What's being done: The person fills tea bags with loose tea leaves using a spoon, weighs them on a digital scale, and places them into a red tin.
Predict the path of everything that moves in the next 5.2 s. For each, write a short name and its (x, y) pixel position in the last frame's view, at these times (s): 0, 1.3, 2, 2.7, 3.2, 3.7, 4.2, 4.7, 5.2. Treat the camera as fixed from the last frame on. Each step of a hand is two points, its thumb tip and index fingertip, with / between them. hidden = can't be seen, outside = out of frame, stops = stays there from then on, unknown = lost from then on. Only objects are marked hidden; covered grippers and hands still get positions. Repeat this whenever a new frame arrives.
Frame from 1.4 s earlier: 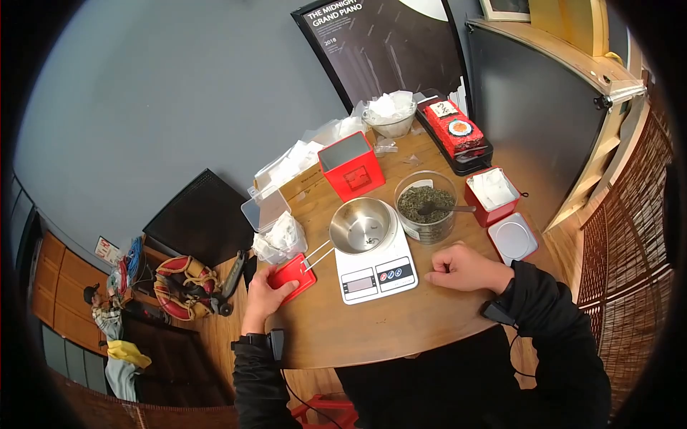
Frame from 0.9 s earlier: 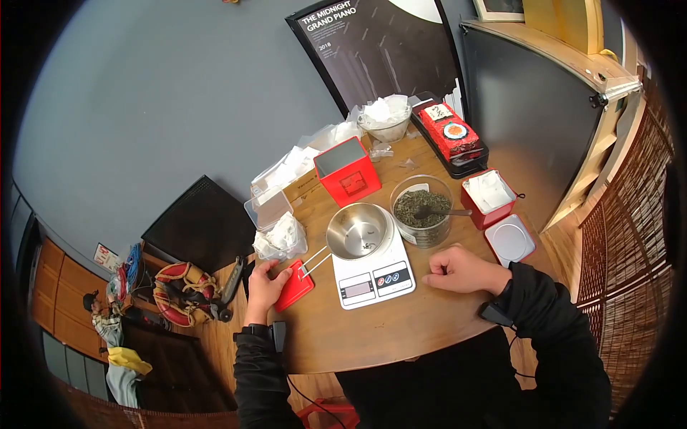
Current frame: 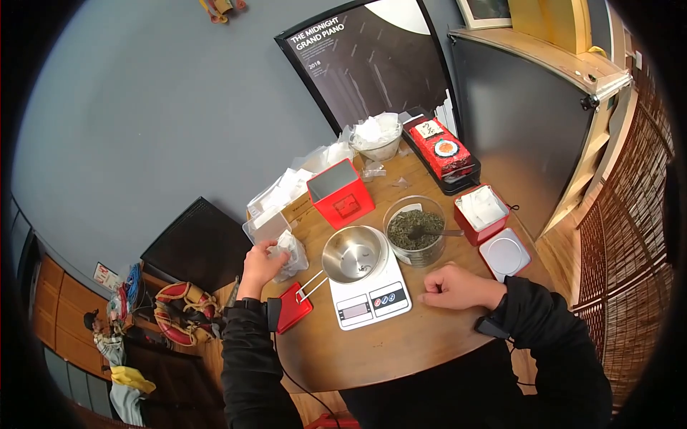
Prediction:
large bunch of filled tea bags: (289, 253) (295, 255) (271, 247) (329, 164) (346, 177) (338, 185) stops
left hand: (285, 255)/(271, 243) (286, 254)/(280, 255) (253, 240)/(247, 245) (316, 164)/(311, 172) (338, 184)/(335, 182) (311, 192)/(316, 186) (308, 194)/(321, 183) (271, 259)/(269, 256) (271, 267)/(268, 253)

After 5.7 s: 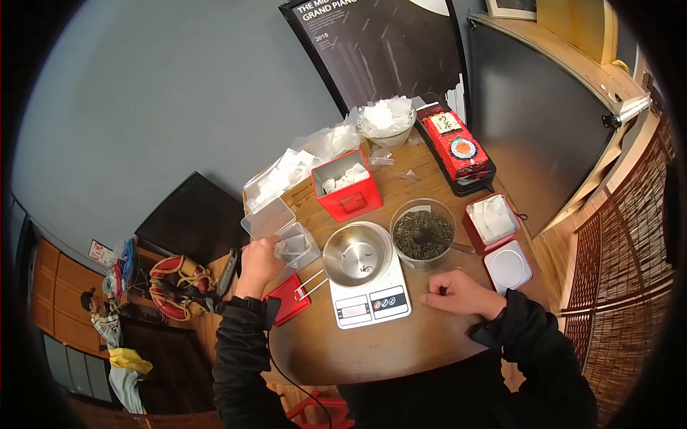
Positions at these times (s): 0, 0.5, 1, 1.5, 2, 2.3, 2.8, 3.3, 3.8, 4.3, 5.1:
small bunch of filled tea bags: (291, 248) (292, 248) (282, 244) (288, 180) (347, 174) (349, 177) hidden hidden hidden hidden hidden
left hand: (275, 257)/(278, 243) (277, 253)/(279, 249) (270, 250)/(268, 243) (273, 198)/(268, 194) (334, 179)/(333, 173) (336, 180)/(337, 172) (347, 181)/(351, 184) (300, 199)/(298, 195) (278, 277)/(265, 266) (271, 270)/(258, 259) unknown

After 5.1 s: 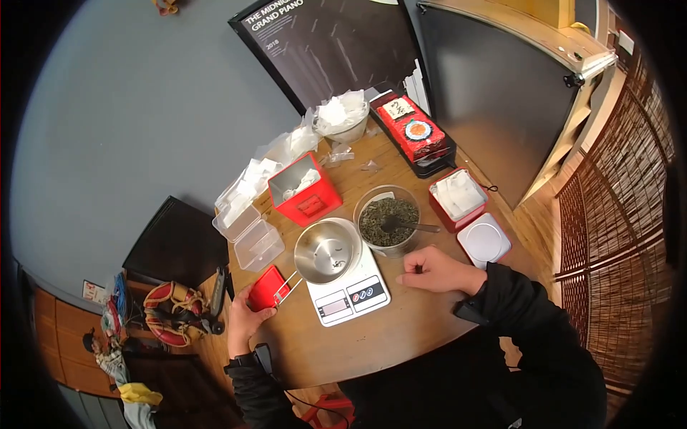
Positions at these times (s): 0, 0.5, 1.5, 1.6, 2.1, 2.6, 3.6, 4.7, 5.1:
empty white tea bag: hidden hidden hidden hidden (459, 182) (499, 172) (340, 268) (337, 291) (327, 295)

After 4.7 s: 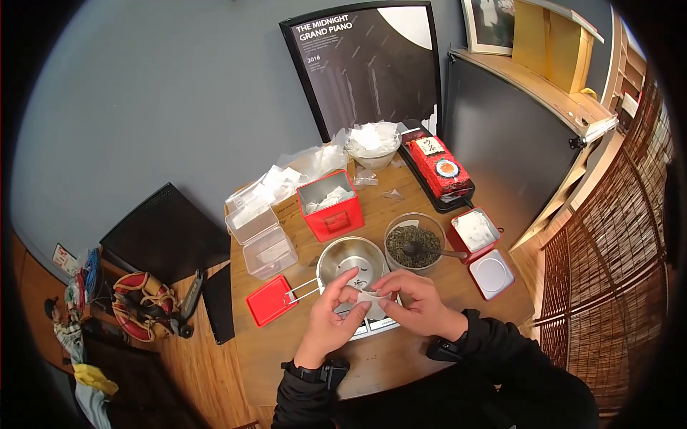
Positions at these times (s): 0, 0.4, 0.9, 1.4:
empty white tea bag: (370, 302) (358, 306) (362, 292) (358, 292)
right hand: (383, 303)/(379, 293) (375, 312)/(373, 305) (377, 292)/(374, 294) (374, 291)/(371, 296)

